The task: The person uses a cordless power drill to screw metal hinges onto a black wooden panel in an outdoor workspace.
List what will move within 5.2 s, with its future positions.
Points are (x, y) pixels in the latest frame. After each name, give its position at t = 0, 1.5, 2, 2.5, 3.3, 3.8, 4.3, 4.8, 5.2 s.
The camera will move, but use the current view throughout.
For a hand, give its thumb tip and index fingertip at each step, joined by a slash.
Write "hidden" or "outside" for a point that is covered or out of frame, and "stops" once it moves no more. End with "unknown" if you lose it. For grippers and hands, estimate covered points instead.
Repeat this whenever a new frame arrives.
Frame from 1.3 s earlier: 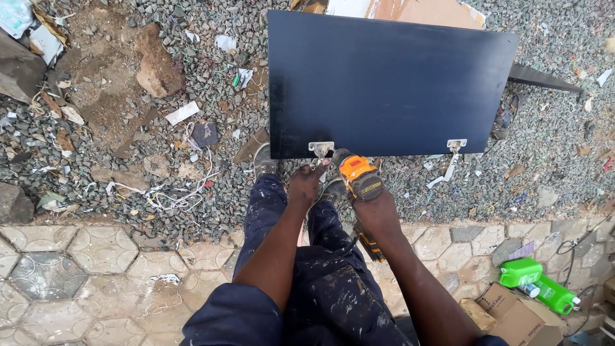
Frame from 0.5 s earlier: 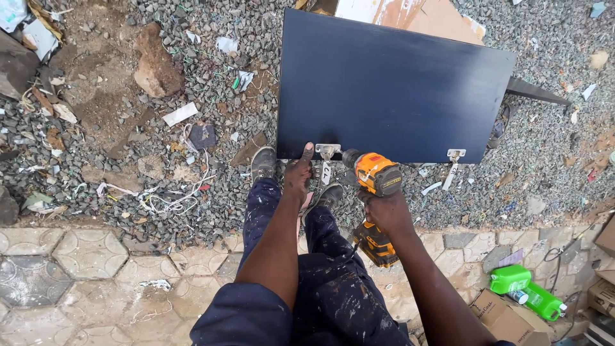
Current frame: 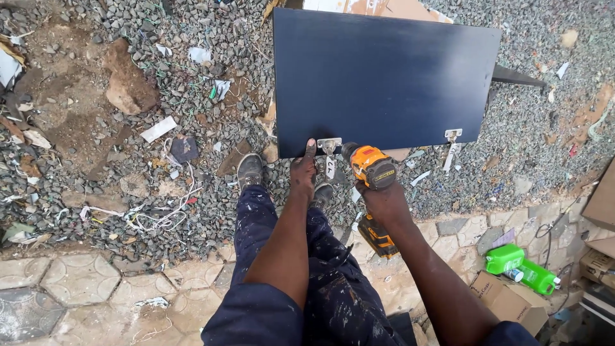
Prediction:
orange cordless drill: (372, 173) (400, 240) (399, 239) (394, 231) (353, 182) (351, 178) (348, 173) (340, 171) (377, 194)
left hand: (310, 149)/(310, 163) (355, 173)/(360, 167) (359, 172)/(363, 168) (351, 163)/(357, 162) (318, 153)/(322, 147) (290, 129)/(275, 133) (291, 128)/(275, 137) (291, 130)/(273, 137) (293, 151)/(281, 153)
right hand: (359, 185)/(362, 187) (385, 261)/(386, 257) (380, 262)/(381, 258) (371, 255)/(375, 251) (339, 210)/(344, 207) (338, 206)/(344, 203) (339, 199)/(346, 196) (342, 198)/(349, 194) (356, 217)/(363, 215)

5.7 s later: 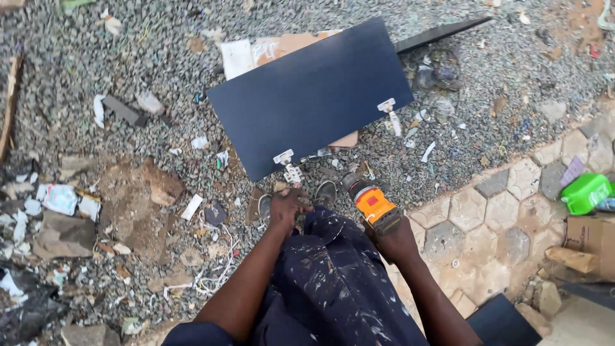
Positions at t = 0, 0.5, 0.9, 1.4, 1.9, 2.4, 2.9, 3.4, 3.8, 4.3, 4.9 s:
orange cordless drill: (374, 207) (407, 214) (453, 204) (461, 175) (472, 132) (481, 102) (441, 107) (421, 105) stops
left hand: (299, 194)/(300, 191) (349, 178)/(347, 195) (440, 177)/(428, 178) (452, 178)/(443, 170) (449, 140)/(442, 135) (483, 96)/(471, 102) (469, 87)/(456, 94) (436, 81)/(431, 94) (465, 66)/(457, 70) (325, 158)/(317, 169) (292, 155)/(292, 169)
right hand: (360, 219)/(369, 213) (411, 232)/(414, 212) (474, 224)/(465, 197) (491, 199)/(488, 170) (507, 154)/(500, 132) (496, 103)/(488, 102) (446, 108)/(440, 103) (460, 64)/(445, 70) (473, 53)/(458, 54) (402, 111)/(403, 114) (391, 104)/(402, 110)

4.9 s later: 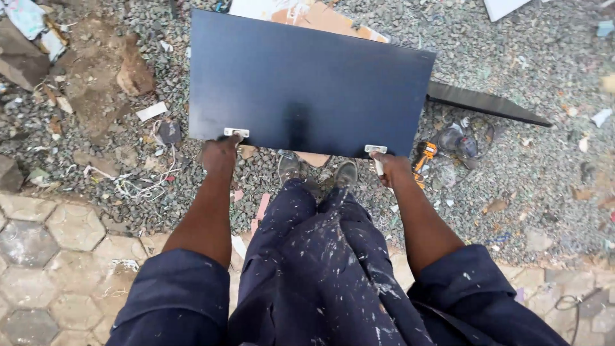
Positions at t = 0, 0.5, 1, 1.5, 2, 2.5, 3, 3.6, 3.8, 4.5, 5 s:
black wooden panel with two metal hinges: (307, 88) (306, 89) (305, 81) (312, 94) (334, 98) (552, 165) (602, 215) (525, 176) (517, 168) (506, 162) (522, 156)
left hand: (239, 139)/(231, 151) (239, 139)/(228, 145) (300, 122)/(288, 141) (303, 139)/(299, 147) (290, 135)/(305, 137) (508, 151)/(487, 149) (513, 204)/(497, 202) (485, 196)/(475, 199) (479, 193)/(471, 196) (456, 190)/(452, 192) (451, 181)/(447, 184)
right hand: (374, 153)/(382, 165) (381, 149)/(387, 157) (360, 52)/(367, 24) (352, 61)/(364, 49) (419, 116)/(413, 104) (595, 237)/(578, 222) (576, 226)/(571, 224) (501, 180)/(501, 182) (494, 170)/(498, 175) (478, 164)/(490, 168) (482, 156)/(496, 163)

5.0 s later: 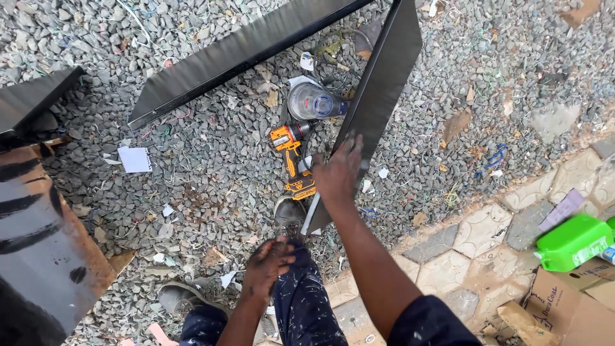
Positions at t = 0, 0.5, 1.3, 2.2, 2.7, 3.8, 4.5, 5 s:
black wooden panel with two metal hinges: (367, 115) (319, 144) hidden hidden hidden hidden hidden hidden
left hand: (283, 241)/(288, 239) (174, 295)/(224, 262) outside outside outside outside outside outside
right hand: (314, 153)/(352, 139) (190, 272)/(195, 241) outside outside outside outside outside outside

